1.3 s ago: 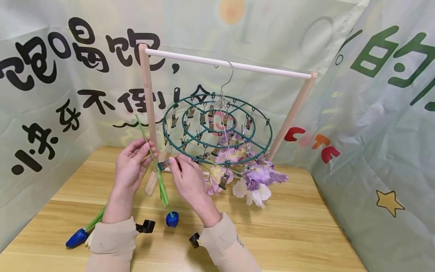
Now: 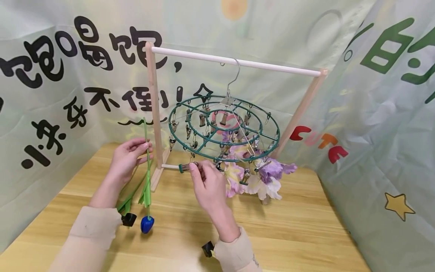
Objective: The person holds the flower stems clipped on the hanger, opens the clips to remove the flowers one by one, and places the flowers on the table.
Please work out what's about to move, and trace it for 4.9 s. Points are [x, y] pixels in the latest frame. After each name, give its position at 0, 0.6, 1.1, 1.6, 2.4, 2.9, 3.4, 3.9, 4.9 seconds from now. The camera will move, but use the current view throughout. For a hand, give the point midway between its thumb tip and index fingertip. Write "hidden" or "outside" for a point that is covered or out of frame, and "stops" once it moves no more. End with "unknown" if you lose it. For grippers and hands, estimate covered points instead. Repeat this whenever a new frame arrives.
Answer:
blue tulip with green stem: [148, 189] [140, 194] [136, 198] [134, 201] [133, 205] stops
pink artificial flower: [233, 178] [233, 178] [233, 178] [233, 178] [233, 178] [233, 178] [233, 178] [221, 181] [195, 186]
round green clip hanger: [224, 129] [226, 130] [227, 129] [227, 129] [227, 130] [218, 131] [218, 131] [218, 131] [212, 128]
left hand: [152, 142] [152, 151] [153, 160] [154, 168] [155, 173] [155, 164] [150, 143] [155, 148] [185, 156]
right hand: [196, 170] [196, 169] [195, 170] [195, 170] [192, 171] [190, 169] [191, 173] [207, 163] [206, 161]

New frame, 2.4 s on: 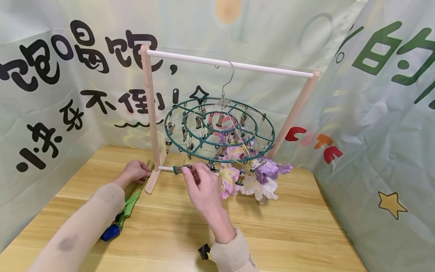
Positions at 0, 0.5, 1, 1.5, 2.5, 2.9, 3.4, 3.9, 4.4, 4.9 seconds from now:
pink artificial flower: [228, 180] [228, 180] [228, 180] [215, 182] [190, 186] [194, 194] [202, 202] stops
round green clip hanger: [220, 130] [210, 131] [210, 131] [210, 131] [205, 128] stops
left hand: [152, 175] [152, 166] [146, 145] [151, 149] [181, 157] [183, 158] [183, 157] [186, 159] stops
right hand: [188, 172] [186, 170] [187, 174] [203, 164] [202, 163] [203, 162] [203, 158] stops

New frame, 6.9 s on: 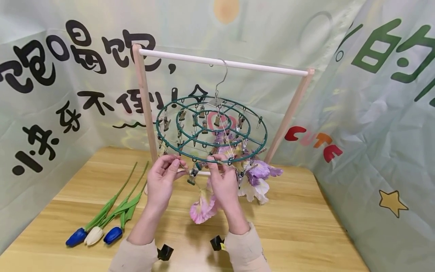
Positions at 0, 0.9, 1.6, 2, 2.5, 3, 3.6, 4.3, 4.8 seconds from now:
pink artificial flower: [202, 209] [183, 216] [165, 221] [150, 227] [148, 230] [148, 230] [144, 226] stops
left hand: [182, 161] [162, 159] [165, 168] [169, 178] [166, 188] [166, 192] [168, 185] [181, 163] [199, 157]
right hand: [212, 159] [208, 163] [209, 162] [209, 162] [210, 162] [207, 164] [204, 166] [211, 162] [229, 153]

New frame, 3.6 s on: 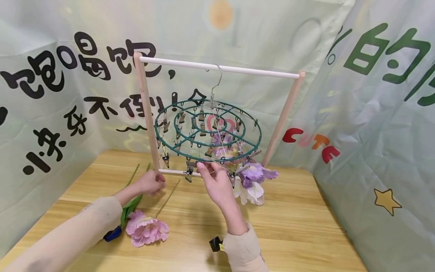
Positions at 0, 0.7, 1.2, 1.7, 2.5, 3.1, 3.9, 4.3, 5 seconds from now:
left hand: [168, 185] [180, 163] [197, 158] [194, 147] [194, 146] [194, 146] [192, 146] [190, 145] [187, 150]
right hand: [201, 165] [208, 162] [225, 153] [223, 154] [219, 150] [219, 149] [221, 148] stops

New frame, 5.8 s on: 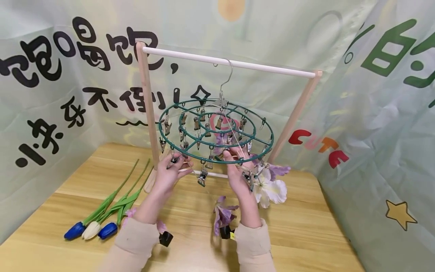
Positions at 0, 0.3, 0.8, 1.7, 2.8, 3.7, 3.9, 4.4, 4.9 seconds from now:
purple artificial flower: [222, 215] [218, 229] [199, 235] [183, 235] [168, 255] stops
left hand: [188, 158] [185, 159] [188, 161] [192, 178] [192, 175] [215, 188] [221, 185] [229, 175] [240, 172]
right hand: [227, 150] [229, 151] [230, 150] [229, 150] [222, 152] [222, 180] [228, 187] [244, 187] [262, 166]

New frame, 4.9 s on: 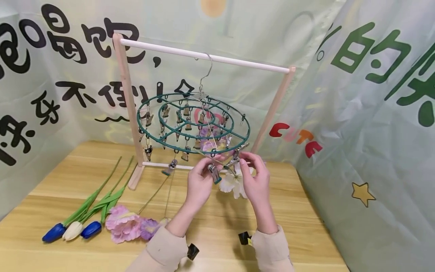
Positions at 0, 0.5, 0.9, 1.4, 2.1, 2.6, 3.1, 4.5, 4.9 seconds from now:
white artificial flower: [235, 184] [232, 187] [233, 184] [233, 186] [233, 187] [233, 187] [235, 187] [237, 212] [227, 219]
left hand: [224, 163] [221, 162] [217, 162] [216, 161] [216, 161] [215, 160] [214, 166] [197, 170] [201, 166]
right hand: [245, 157] [237, 158] [237, 161] [236, 162] [238, 160] [241, 159] [242, 159] [247, 159] [251, 159]

